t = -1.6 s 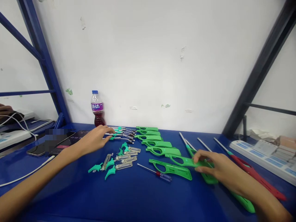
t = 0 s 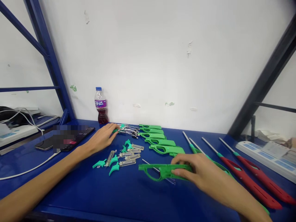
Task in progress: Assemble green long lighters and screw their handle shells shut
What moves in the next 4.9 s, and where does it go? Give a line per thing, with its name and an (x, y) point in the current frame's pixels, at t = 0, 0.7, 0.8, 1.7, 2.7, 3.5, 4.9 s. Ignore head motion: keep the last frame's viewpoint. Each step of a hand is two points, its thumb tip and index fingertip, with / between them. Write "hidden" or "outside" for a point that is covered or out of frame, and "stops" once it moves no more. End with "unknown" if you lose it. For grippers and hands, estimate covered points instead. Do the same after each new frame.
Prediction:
green handle shell base half: (166, 171) (151, 190) (151, 189) (153, 192) (154, 193) (154, 194) (159, 189)
metal nozzle tube with teal slider and wires: (117, 131) (116, 132) (114, 136) (110, 189) (114, 191) (116, 190) (122, 182)
left hand: (120, 135)/(121, 129) (118, 134)/(121, 132) (116, 139)/(120, 136) (115, 188)/(122, 190) (122, 187)/(122, 200) (118, 191)/(124, 196) (130, 180)/(129, 188)
right hand: (171, 169)/(171, 171) (156, 186)/(152, 181) (155, 192)/(150, 181) (160, 199)/(153, 190) (161, 199)/(159, 192) (161, 202)/(159, 196) (164, 196)/(161, 192)

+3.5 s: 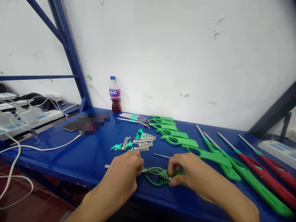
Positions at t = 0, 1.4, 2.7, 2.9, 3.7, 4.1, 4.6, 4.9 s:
green handle shell base half: (166, 177) (171, 174) stops
metal nozzle tube with teal slider and wires: (132, 169) (137, 163) (137, 164) (137, 164) (134, 156) stops
teal plastic trigger: (117, 147) (117, 147) (139, 159) (157, 175) (160, 173) (159, 170) stops
left hand: (134, 171)/(138, 175) (144, 163)/(144, 169) (133, 155)/(138, 158) (149, 170)/(154, 177) (152, 166)/(155, 173) (151, 164)/(156, 170) stops
right hand: (172, 184)/(170, 179) (175, 181)/(173, 177) (174, 176)/(173, 177) (174, 175)/(173, 176) (172, 173)/(168, 176) (174, 172)/(168, 175) (175, 171)/(171, 173) (176, 170)/(172, 172)

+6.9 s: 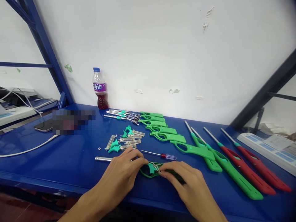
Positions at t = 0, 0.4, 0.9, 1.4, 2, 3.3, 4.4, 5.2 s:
green handle shell base half: (160, 170) (159, 170) (160, 171) (160, 171) (160, 171) (142, 173) stops
metal nozzle tube with teal slider and wires: (113, 160) (113, 160) (113, 160) (114, 159) (121, 161) stops
clear lighter gas tank: (111, 142) (111, 142) (111, 142) (111, 142) (111, 142) (111, 142) (106, 137) (134, 144)
left hand: (140, 161)/(149, 165) (142, 162)/(151, 165) (149, 168)/(152, 167) (148, 170)/(152, 169) (109, 136)/(111, 137) (109, 136)/(112, 137) (113, 128)/(113, 126) (100, 148)/(102, 144)
right hand: (163, 170)/(159, 172) (163, 170)/(160, 171) (165, 169)/(160, 172) (163, 169)/(160, 172) (167, 165)/(163, 166) (190, 159)/(188, 149) (139, 142)/(132, 140) (131, 146)/(129, 144)

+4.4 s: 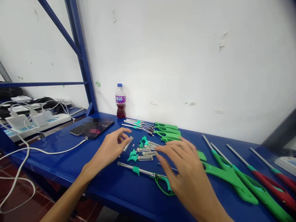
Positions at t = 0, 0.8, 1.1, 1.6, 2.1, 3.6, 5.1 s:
clear lighter gas tank: (128, 144) (156, 155) (159, 161) (159, 160) (156, 160) (180, 157) (187, 175)
left hand: (134, 137)/(132, 134) (120, 155)/(121, 151) (125, 153)/(123, 157) (136, 147)/(135, 153) (149, 155)/(147, 158) (159, 161)/(160, 162) (169, 173)/(173, 172)
right hand: (161, 153)/(154, 150) (153, 156)/(151, 154) (148, 160)/(154, 159) (152, 158)/(156, 159) (152, 157)/(157, 164) (176, 160)/(175, 162) (180, 180)/(173, 169)

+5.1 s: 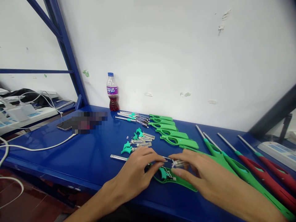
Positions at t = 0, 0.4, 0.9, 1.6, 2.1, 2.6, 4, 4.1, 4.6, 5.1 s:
metal nozzle tube with teal slider and wires: (125, 159) (125, 159) (125, 159) (125, 159) (125, 159) (125, 159) (135, 160) stops
clear lighter gas tank: (180, 164) (177, 163) (177, 166) (176, 166) (176, 167) (175, 167) (183, 173) stops
left hand: (162, 163)/(166, 162) (163, 164)/(166, 166) (163, 164)/(166, 167) (162, 164)/(167, 168) (162, 164)/(167, 169) (162, 164)/(168, 169) (148, 166)/(153, 171) stops
right hand: (173, 169)/(167, 159) (172, 164)/(164, 160) (170, 167)/(170, 178) (169, 168)/(168, 179) (169, 170)/(169, 180) (168, 169)/(168, 180) (176, 173)/(175, 176) stops

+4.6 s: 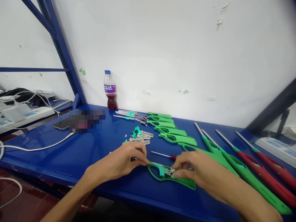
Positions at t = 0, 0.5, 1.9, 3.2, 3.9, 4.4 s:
green handle shell base half: (172, 175) (171, 174) (170, 171) (169, 166) stops
teal plastic trigger: (161, 171) (161, 170) (160, 168) (159, 164) stops
clear lighter gas tank: (180, 171) (180, 171) (180, 165) (176, 162) (176, 165) (176, 165)
right hand: (174, 173)/(173, 176) (175, 171)/(173, 174) (176, 163)/(170, 167) stops

